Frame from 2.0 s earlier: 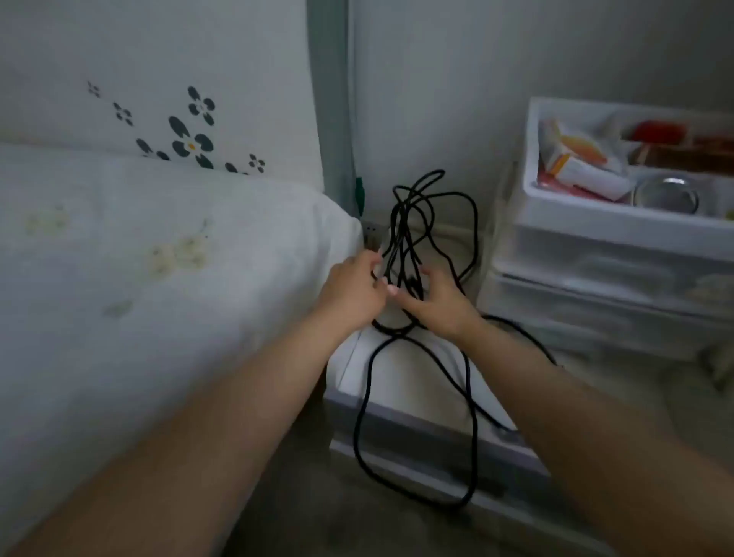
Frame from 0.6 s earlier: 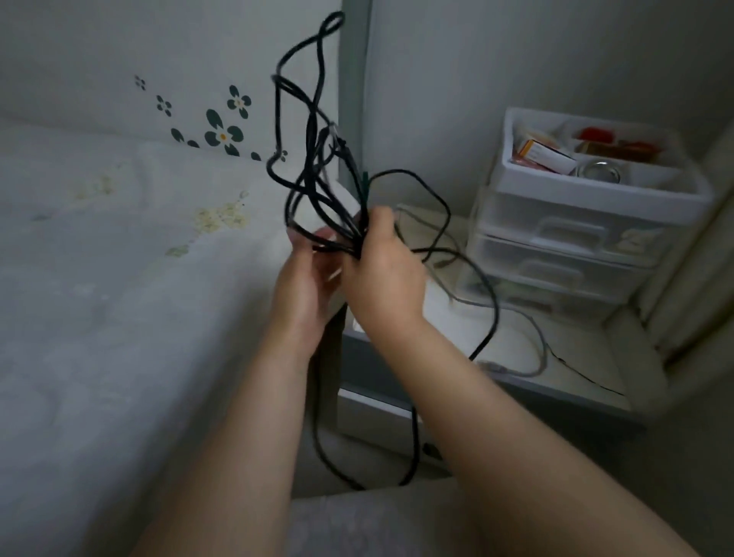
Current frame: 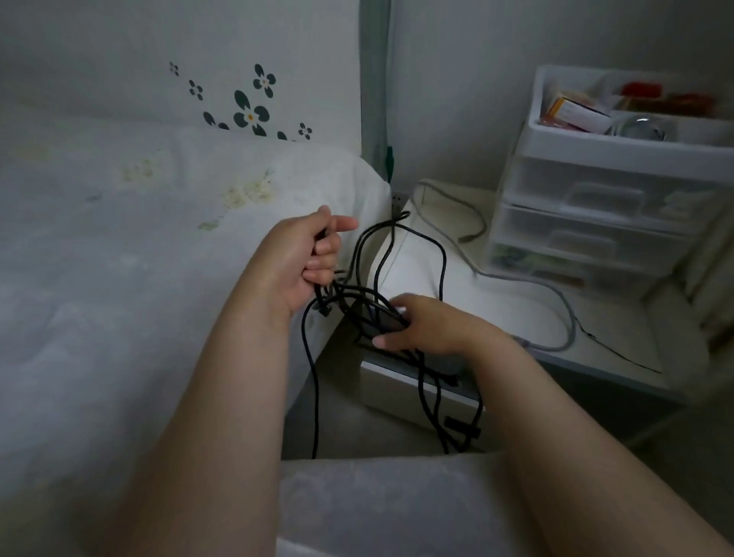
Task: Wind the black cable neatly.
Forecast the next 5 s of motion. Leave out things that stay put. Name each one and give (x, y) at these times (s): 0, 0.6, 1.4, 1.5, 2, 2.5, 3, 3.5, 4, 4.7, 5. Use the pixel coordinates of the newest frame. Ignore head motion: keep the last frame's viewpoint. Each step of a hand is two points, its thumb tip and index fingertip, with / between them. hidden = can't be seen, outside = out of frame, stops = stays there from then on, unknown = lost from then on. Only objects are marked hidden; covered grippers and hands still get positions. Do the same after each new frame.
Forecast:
black cable: (367, 301) (404, 200) (434, 293) (444, 280) (428, 261) (402, 250) (400, 293) (427, 271) (434, 264) (375, 237) (377, 290)
left hand: (332, 211)/(357, 228) (374, 191)/(389, 215) (435, 219)/(430, 264) (432, 230)/(429, 272) (430, 236)/(448, 274) (404, 218)/(437, 230) (398, 227)/(415, 241) (445, 229)/(454, 283) (435, 243)/(446, 290) (363, 200)/(400, 199) (345, 195)/(363, 194)
right hand: (374, 340)/(387, 308) (430, 240)/(422, 259) (406, 292)/(409, 305) (411, 286)/(430, 293) (446, 241)/(444, 253) (412, 267)/(397, 252) (395, 295)/(389, 307) (439, 258)/(443, 241) (445, 245)/(438, 253) (390, 293)/(385, 301) (392, 307)/(384, 305)

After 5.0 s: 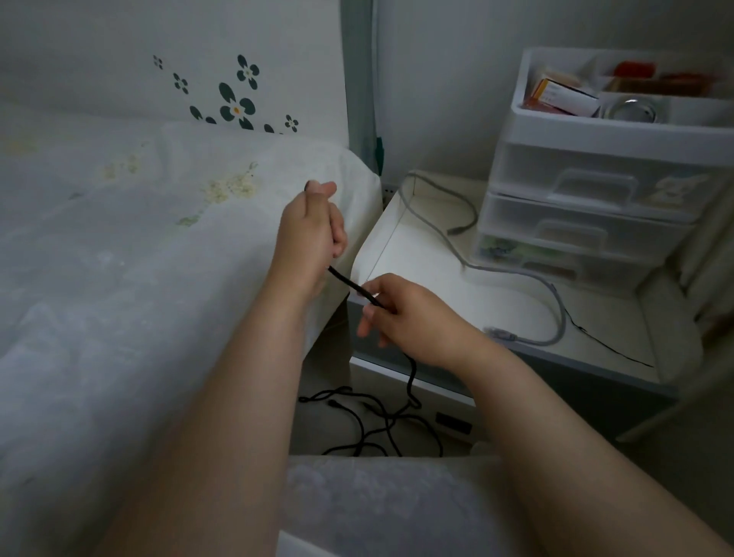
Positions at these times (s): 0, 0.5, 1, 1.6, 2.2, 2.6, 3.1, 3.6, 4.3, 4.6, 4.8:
black cable: (350, 284) (384, 268) (401, 269) (402, 254) (406, 251) (393, 237) (353, 235) (370, 246) (405, 261) (405, 271) (400, 270)
left hand: (313, 186)/(335, 184) (380, 224)/(376, 253) (416, 235)/(429, 294) (391, 214)/(443, 237) (396, 208)/(447, 233) (371, 192)/(424, 206) (355, 197)/(365, 233) (386, 225)/(382, 258) (429, 256)/(435, 285) (413, 226)/(432, 270) (411, 225)/(441, 267)
right hand: (365, 302)/(358, 299) (395, 262)/(392, 244) (429, 217)/(432, 269) (437, 224)/(419, 246) (435, 224)/(408, 252) (413, 245)/(396, 274) (381, 309)/(364, 275) (379, 283)/(379, 285) (454, 207)/(430, 261) (430, 228)/(424, 260) (420, 223)/(399, 247)

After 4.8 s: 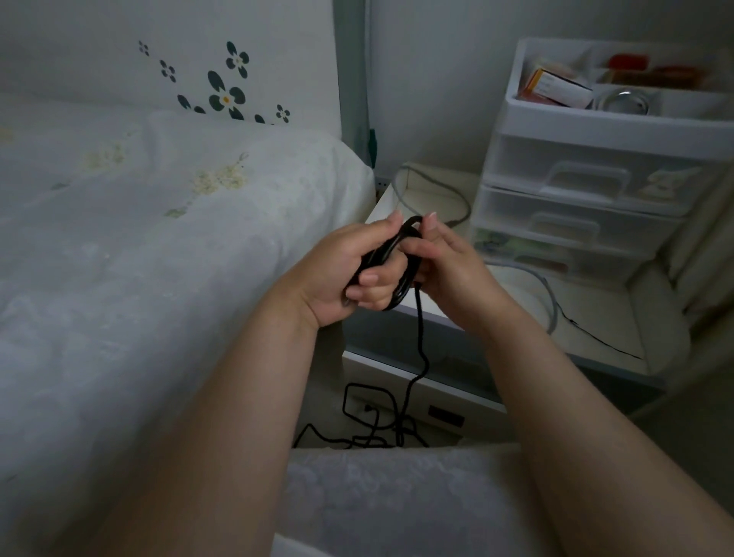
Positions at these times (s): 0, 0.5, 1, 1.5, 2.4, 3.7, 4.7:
black cable: (393, 262) (385, 248) (385, 258) (364, 232) (346, 217) (415, 286) (381, 242)
left hand: (404, 216)/(434, 259) (378, 193)/(429, 221) (402, 241)/(435, 251) (343, 183)/(405, 196) (360, 206)/(371, 223) (400, 210)/(431, 270) (362, 194)/(423, 202)
right hand: (413, 214)/(392, 238) (413, 228)/(399, 243) (410, 234)/(385, 243) (386, 249)/(372, 267) (351, 296)/(350, 318) (421, 210)/(441, 262) (408, 222)/(391, 251)

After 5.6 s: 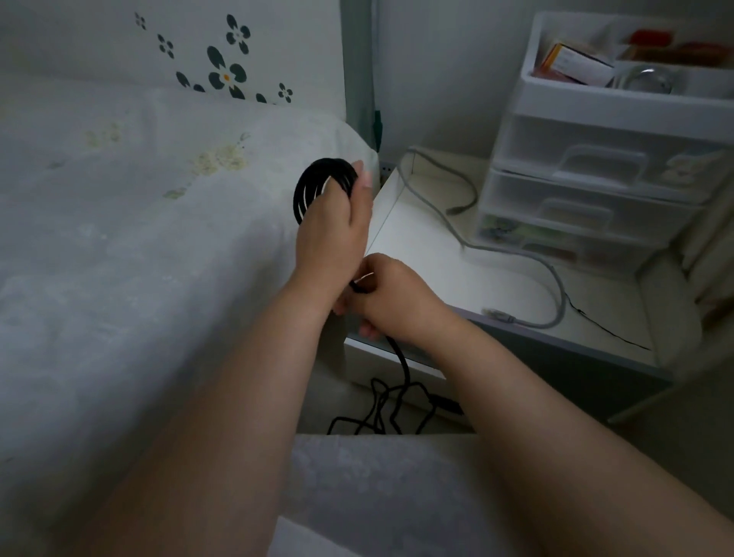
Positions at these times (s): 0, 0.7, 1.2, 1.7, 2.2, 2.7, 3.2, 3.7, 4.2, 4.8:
black cable: (327, 189) (381, 260) (392, 256) (392, 235) (331, 211) (343, 193) (356, 198) (384, 261) (397, 264) (369, 211)
left hand: (361, 174)/(369, 180) (403, 208)/(415, 276) (424, 238)/(419, 267) (392, 190)/(442, 217) (300, 162)/(353, 160) (362, 167)/(390, 184) (398, 198)/(380, 208) (402, 192)/(418, 281) (434, 257)/(439, 297) (350, 171)/(408, 168)
right hand: (345, 301)/(346, 281) (394, 231)/(417, 234) (411, 207)/(422, 229) (425, 199)/(409, 221) (358, 288)/(347, 281) (368, 294)/(366, 283) (377, 295)/(370, 273) (383, 233)/(411, 245) (409, 205)/(427, 235) (407, 213)/(393, 265)

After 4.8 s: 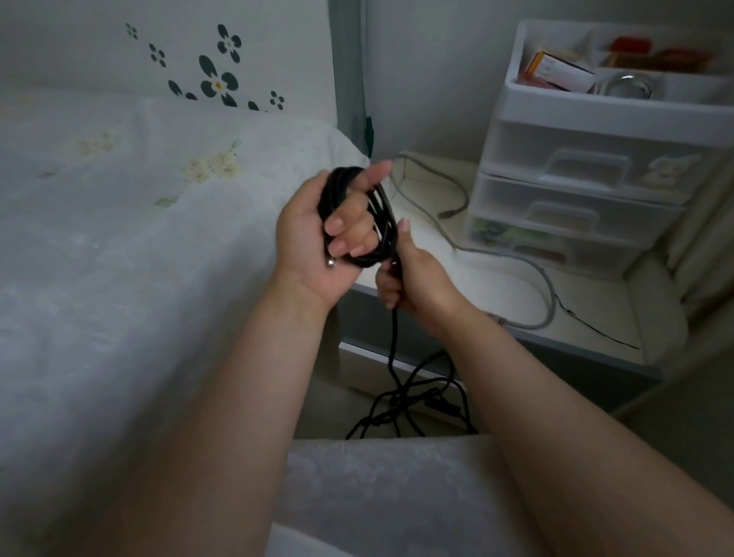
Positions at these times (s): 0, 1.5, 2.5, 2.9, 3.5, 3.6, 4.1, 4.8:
black cable: (358, 217) (372, 272) (301, 209) (362, 237) (318, 216) (319, 210) (311, 207) (383, 296)
left hand: (339, 178)/(395, 175) (403, 220)/(409, 285) (271, 172)/(327, 171) (355, 185)/(409, 233) (281, 181)/(344, 172) (278, 176)/(340, 168) (341, 180)/(347, 200) (393, 241)/(382, 284)
right hand: (396, 218)/(383, 269) (378, 241)/(395, 241) (376, 348)/(375, 292) (436, 197)/(420, 226) (339, 301)/(341, 285) (336, 313)/(345, 295) (344, 317)/(337, 306) (374, 238)/(362, 289)

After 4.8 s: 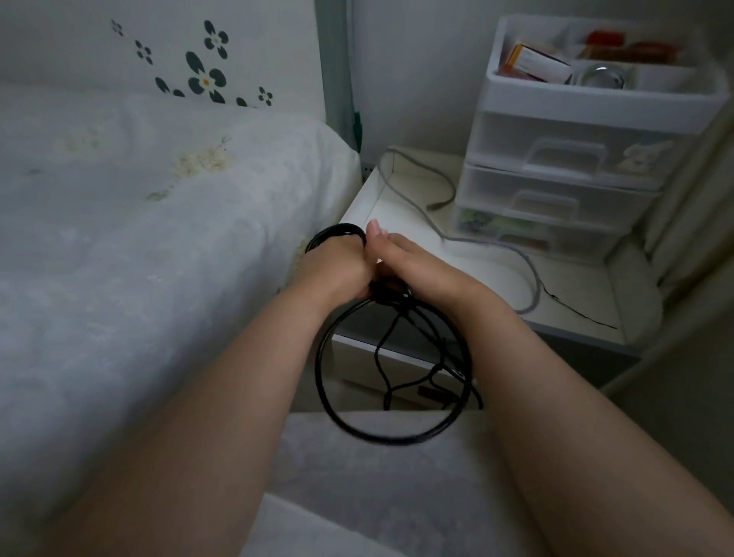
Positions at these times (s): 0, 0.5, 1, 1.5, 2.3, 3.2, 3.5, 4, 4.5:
black cable: (373, 281) (378, 269) (332, 268) (299, 235) (312, 220) (374, 255) (345, 234) (313, 218) (286, 192)
left hand: (381, 228)/(373, 271) (400, 222)/(367, 269) (346, 206)/(332, 238) (333, 204)/(306, 222) (342, 226)/(322, 228) (376, 198)/(411, 248) (321, 183)/(367, 199) (268, 163)/(325, 178) (309, 161)/(323, 191)
right hand: (363, 223)/(352, 274) (405, 205)/(410, 245) (394, 226)/(374, 263) (385, 284)/(376, 281) (373, 243)/(375, 263) (407, 191)/(387, 241) (369, 223)/(358, 248) (341, 290)/(330, 252) (331, 287)/(319, 270)

